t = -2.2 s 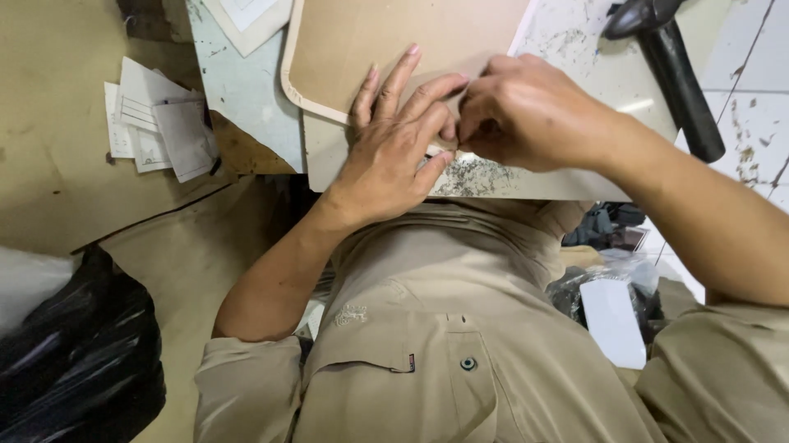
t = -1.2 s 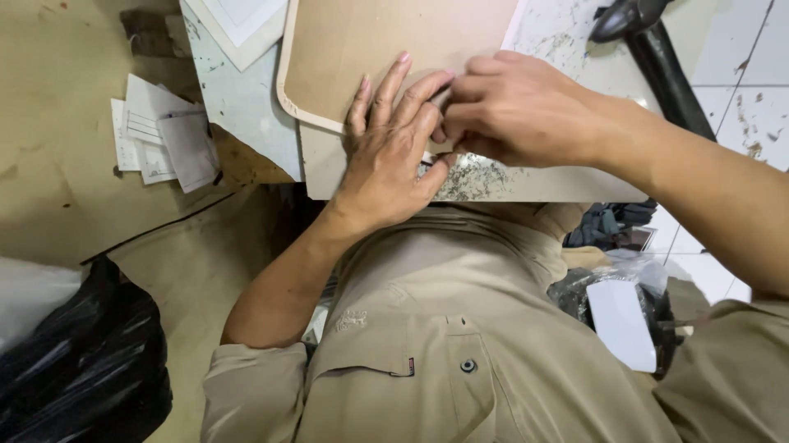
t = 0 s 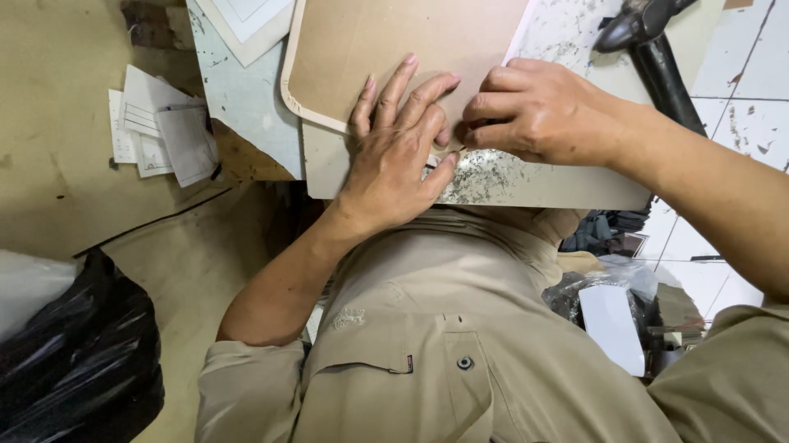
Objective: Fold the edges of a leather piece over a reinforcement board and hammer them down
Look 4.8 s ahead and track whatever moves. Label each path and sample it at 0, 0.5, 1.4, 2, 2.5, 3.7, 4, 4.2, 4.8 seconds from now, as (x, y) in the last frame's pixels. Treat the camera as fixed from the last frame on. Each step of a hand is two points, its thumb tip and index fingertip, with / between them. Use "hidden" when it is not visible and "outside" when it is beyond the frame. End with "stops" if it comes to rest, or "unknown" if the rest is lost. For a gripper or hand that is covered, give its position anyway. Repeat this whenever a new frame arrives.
beige leather panel with reinforcement board: (407, 39) (404, 42) (404, 37) (401, 44) (399, 60) stops
black-handled hammer: (658, 70) (658, 70) (658, 70) (653, 88) (502, 203) (515, 189) (519, 176) (512, 190) (471, 190)
left hand: (452, 161)/(440, 150) (455, 157)/(446, 130) (458, 155)/(443, 138) (435, 141)/(442, 146) (412, 139)/(439, 148) (412, 138)/(444, 121) (410, 141)/(447, 121) (414, 141)/(448, 112) (399, 137)/(441, 103)
right hand: (473, 142)/(467, 141) (468, 145)/(466, 138) (460, 127)/(473, 132) (637, 85)/(650, 54) (502, 198)/(491, 170) (515, 189)/(513, 160) (523, 174)/(522, 143) (511, 184)/(505, 150) (467, 182)/(457, 149)

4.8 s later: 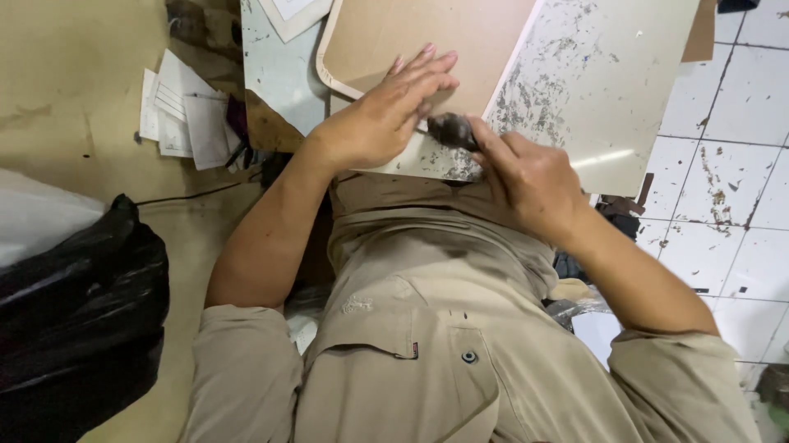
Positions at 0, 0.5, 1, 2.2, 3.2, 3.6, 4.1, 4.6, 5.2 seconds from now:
beige leather panel with reinforcement board: (429, 37) (440, 32) (448, 3) (433, 25) (417, 35) (414, 33) (416, 35) stops
black-handled hammer: (487, 154) (575, 117) (632, 73) (657, 68) stops
left hand: (420, 110)/(459, 81) (378, 120)/(386, 64) (369, 112)/(345, 21) outside/(389, 12) (488, 132)/(474, 114) (490, 127)/(478, 117) (492, 135)/(497, 128) (486, 130)/(496, 117) (494, 134)/(497, 126)
right hand: (481, 155)/(474, 118) (565, 112)/(571, 71) (605, 67)/(631, 33) (493, 143)/(503, 128) (501, 136)/(512, 134) (497, 140)/(516, 130) (507, 134)/(515, 129) (504, 145)/(511, 122) (508, 136)/(514, 130)

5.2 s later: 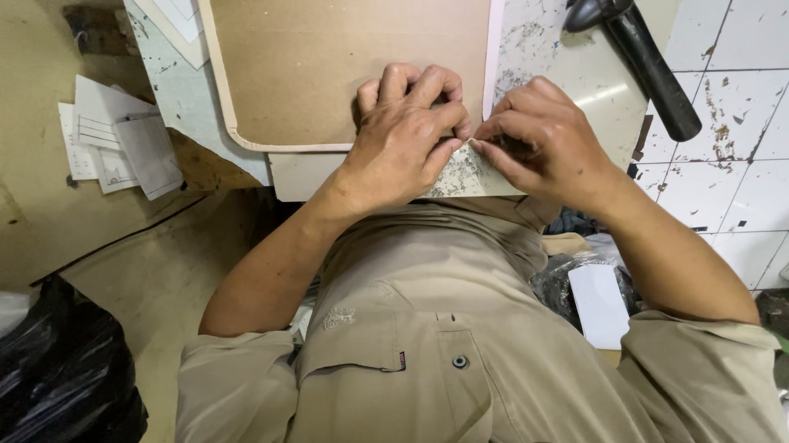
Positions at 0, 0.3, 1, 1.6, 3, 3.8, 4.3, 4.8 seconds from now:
left hand: (457, 147)/(459, 141) (456, 145)/(456, 131) (455, 150)/(459, 145) (451, 151)/(457, 144) (457, 149)/(456, 127) (430, 156)/(449, 158) (436, 156)/(446, 142) (437, 155)/(454, 153)
right hand: (473, 149)/(480, 140) (476, 146)/(478, 136) (477, 149)/(480, 143) (474, 148)/(481, 140) (478, 152)/(477, 141) (468, 151)/(468, 149) stops

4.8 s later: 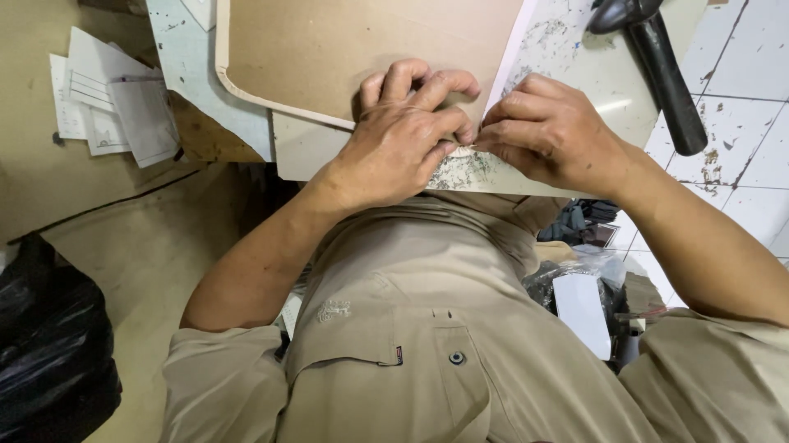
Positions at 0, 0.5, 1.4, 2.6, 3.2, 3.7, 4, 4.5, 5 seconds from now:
beige leather panel with reinforcement board: (367, 34) (367, 34) (371, 26) (362, 27) (370, 19) stops
left hand: (446, 147)/(463, 146) (459, 151)/(454, 138) (458, 149)/(461, 141) (458, 151)/(456, 108) (459, 147)/(451, 128) (460, 146)/(456, 113) (463, 147)/(455, 107) (468, 144)/(455, 104) (464, 144)/(447, 129)
right hand: (483, 148)/(473, 142) (478, 143)/(474, 144) (479, 142)/(477, 136) (480, 124)/(494, 134) (492, 124)/(465, 131) (488, 124)/(461, 127) (479, 122)/(455, 131) (477, 111)/(470, 118) (615, 38)/(665, 14)

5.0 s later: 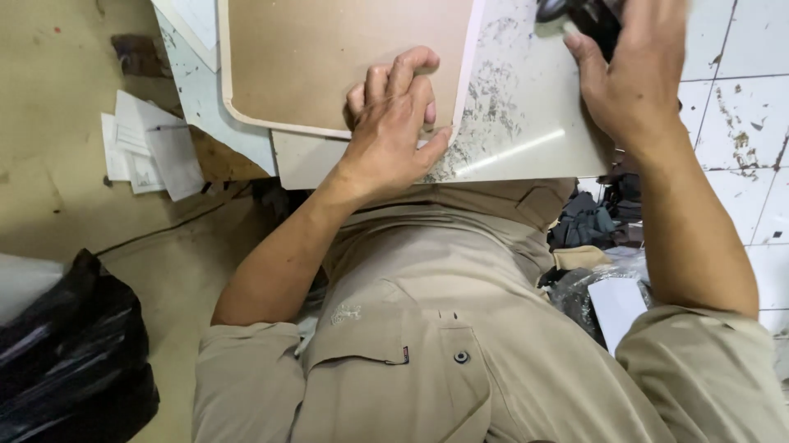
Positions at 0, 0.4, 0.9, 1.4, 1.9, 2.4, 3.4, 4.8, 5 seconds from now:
beige leather panel with reinforcement board: (349, 39) (346, 46) (345, 53) (343, 56) (349, 44) (350, 37) (437, 122) (408, 131) (361, 65)
black-handled hammer: (610, 43) (533, 139) (497, 154) (473, 171) (498, 165) (534, 107) (594, 54) stops
left hand: (446, 137)/(427, 125) (442, 122)/(428, 122) (427, 116)/(429, 117) (414, 115)/(428, 115) (410, 130)/(421, 114) (419, 154)/(426, 111) (297, 119)/(260, 80) (327, 88)/(300, 6) outside
right hand: (567, 24)/outside (531, 142)/(529, 108) (493, 157)/(486, 123) (465, 176)/(457, 139) (483, 168)/(478, 132) (523, 109)/(523, 70) (534, 59)/(533, 57) (473, 88)/(475, 87) (454, 45)/(451, 5)

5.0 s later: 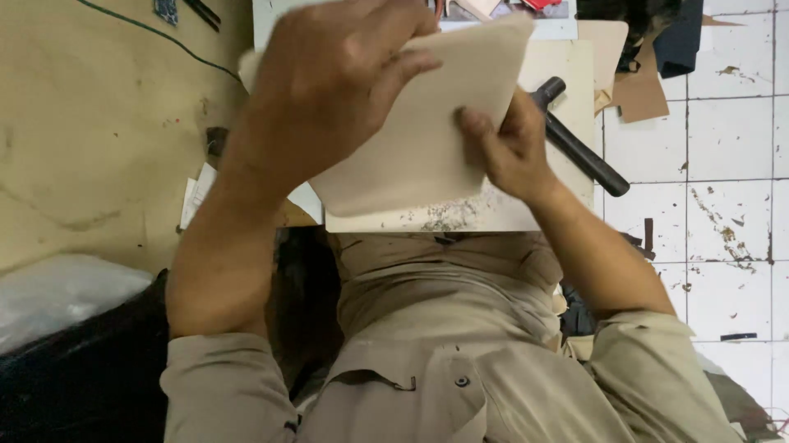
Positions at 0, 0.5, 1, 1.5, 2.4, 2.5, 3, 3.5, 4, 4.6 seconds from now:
beige leather panel with reinforcement board: (413, 123) (395, 134) stops
left hand: (440, 66)/(418, 46) (421, 211)/(415, 192) (425, 206)/(419, 188) (424, 201)/(419, 189) (431, 203)/(431, 202) (431, 207)/(434, 205) (424, 210)/(431, 199) (429, 209)/(435, 205) stops
right hand: (469, 116)/(466, 98) (443, 225)/(446, 187) (433, 207)/(442, 204) (431, 206)/(444, 195) (435, 210)/(450, 196) (440, 204)/(449, 201) (444, 209)/(450, 205) (444, 207)/(448, 194) stops

